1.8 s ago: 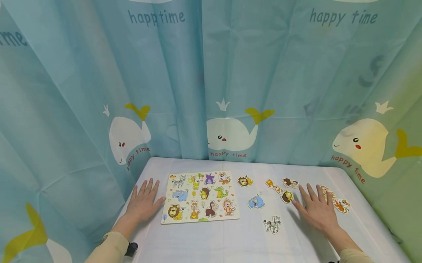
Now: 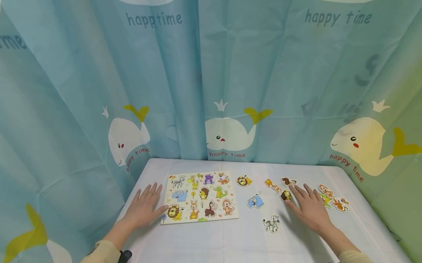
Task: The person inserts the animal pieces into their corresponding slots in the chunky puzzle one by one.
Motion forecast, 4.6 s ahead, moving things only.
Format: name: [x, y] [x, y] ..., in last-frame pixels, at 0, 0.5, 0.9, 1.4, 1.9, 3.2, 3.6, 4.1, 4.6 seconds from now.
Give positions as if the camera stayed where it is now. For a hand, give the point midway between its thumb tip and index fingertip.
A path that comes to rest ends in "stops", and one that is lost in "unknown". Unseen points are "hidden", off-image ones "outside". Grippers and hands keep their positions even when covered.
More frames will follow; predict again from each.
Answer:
left hand: [163, 197] [164, 200] [168, 204] unknown
right hand: [289, 194] [282, 199] [276, 203] [273, 210] [272, 222] [270, 225] stops

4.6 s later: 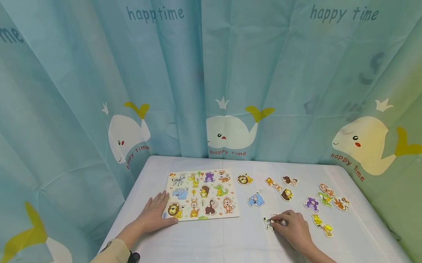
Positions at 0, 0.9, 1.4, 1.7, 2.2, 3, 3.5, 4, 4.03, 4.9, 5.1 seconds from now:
zebra puzzle piece: [270, 223] [270, 222] [270, 222] [266, 212] [245, 191] [210, 182] [198, 180] [187, 180] [186, 180] [177, 181] [177, 181]
right hand: [272, 224] [272, 224] [272, 223] [268, 212] [247, 192] [213, 181] [199, 179] [190, 179] [190, 179] [180, 181] [179, 181]

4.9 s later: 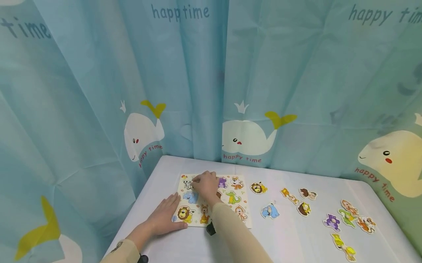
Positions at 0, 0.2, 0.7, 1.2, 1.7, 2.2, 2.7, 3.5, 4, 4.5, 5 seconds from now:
right hand: [192, 184] [190, 184] [189, 183] [190, 183] [205, 167] [222, 172] [257, 183] [311, 202] [314, 209] [319, 213] [333, 221]

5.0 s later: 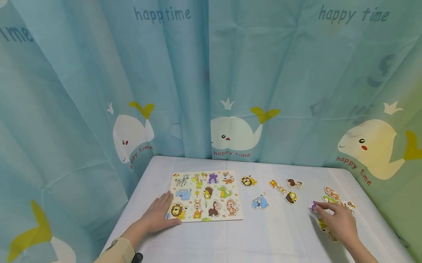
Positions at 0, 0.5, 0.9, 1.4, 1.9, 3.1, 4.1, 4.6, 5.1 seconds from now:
yellow giraffe puzzle piece: [324, 226] [324, 226] [324, 226] [326, 228] [326, 227] [286, 215] [283, 216] stops
right hand: [317, 206] [323, 217] [325, 226] [326, 232] [326, 233] [290, 217] [286, 219] stops

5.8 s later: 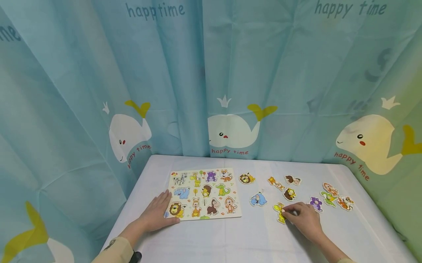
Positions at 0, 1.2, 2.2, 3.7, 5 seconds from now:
yellow giraffe puzzle piece: [280, 213] [276, 205] [231, 182] [200, 179] [196, 179]
right hand: [283, 213] [279, 204] [233, 182] [203, 177] [197, 179]

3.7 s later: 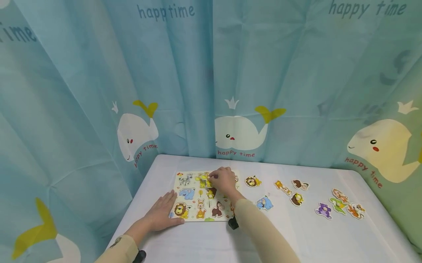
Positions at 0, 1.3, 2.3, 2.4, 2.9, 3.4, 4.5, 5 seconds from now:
right hand: [209, 179] [203, 180] [202, 180] [202, 180] [202, 180] [202, 180] [216, 168] [232, 169]

